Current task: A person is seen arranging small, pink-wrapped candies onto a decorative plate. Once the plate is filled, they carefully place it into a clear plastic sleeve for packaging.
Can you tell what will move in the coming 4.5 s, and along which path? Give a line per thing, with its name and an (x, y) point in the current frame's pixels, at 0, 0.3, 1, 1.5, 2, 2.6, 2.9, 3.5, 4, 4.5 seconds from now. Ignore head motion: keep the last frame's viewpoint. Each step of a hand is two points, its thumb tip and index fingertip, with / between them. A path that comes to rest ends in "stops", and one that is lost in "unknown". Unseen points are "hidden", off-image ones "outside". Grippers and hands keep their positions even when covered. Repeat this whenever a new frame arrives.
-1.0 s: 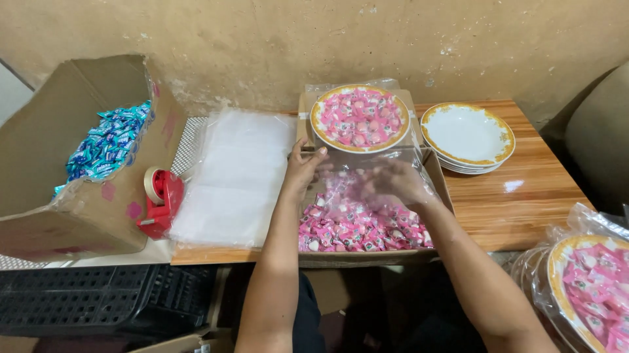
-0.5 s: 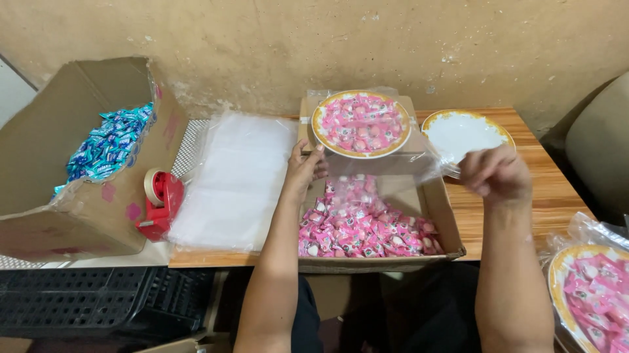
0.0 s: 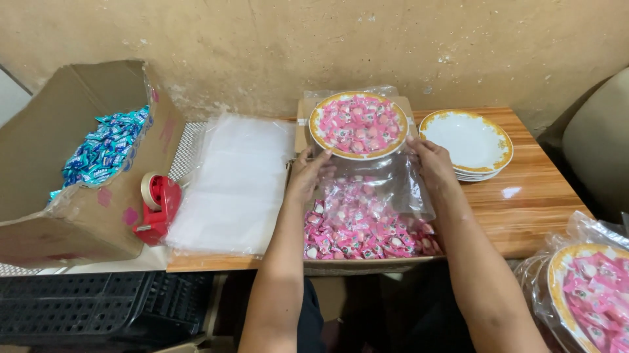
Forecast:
gold-rimmed plate of pink candies: (358, 126) (357, 127) (355, 134) (354, 137) (352, 138) (365, 140) (372, 147) (377, 159) (364, 162) (501, 155)
clear plastic sleeve: (362, 149) (362, 151) (357, 157) (356, 157) (355, 148) (364, 147) (372, 147) (377, 155) (364, 159) (499, 151)
left hand: (331, 150)/(315, 147) (319, 162)/(314, 150) (317, 161)/(312, 151) (316, 149)/(313, 146) (315, 147)/(305, 138) (320, 148)/(312, 134) (322, 151)/(320, 138) (336, 157)/(344, 156) (318, 151)/(311, 139) (439, 138)/(435, 109)
right hand: (407, 139)/(410, 141) (408, 151)/(407, 150) (398, 152)/(403, 150) (388, 153)/(395, 144) (441, 128)/(438, 126) (363, 186)/(344, 187) (383, 165)/(362, 167) (427, 142)/(391, 142) (408, 146)/(391, 151) (578, 149)/(549, 148)

